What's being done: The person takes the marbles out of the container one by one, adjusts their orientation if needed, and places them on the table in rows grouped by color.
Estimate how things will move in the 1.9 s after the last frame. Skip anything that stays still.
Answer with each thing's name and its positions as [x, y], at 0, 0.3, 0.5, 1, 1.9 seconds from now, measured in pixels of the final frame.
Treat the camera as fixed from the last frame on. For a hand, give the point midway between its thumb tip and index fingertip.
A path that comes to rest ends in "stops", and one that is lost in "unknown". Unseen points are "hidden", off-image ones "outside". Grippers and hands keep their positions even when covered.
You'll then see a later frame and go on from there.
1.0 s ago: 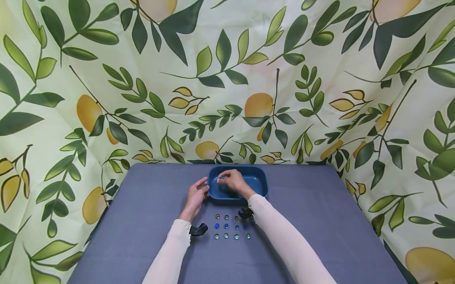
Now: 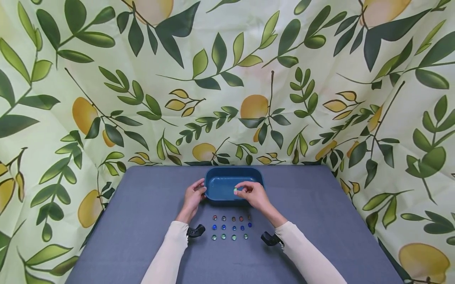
green glass marble: [235, 191] [243, 201] [247, 207] [252, 228] [253, 235]
right hand: [237, 193] [245, 204] [249, 211] [253, 231] [254, 238]

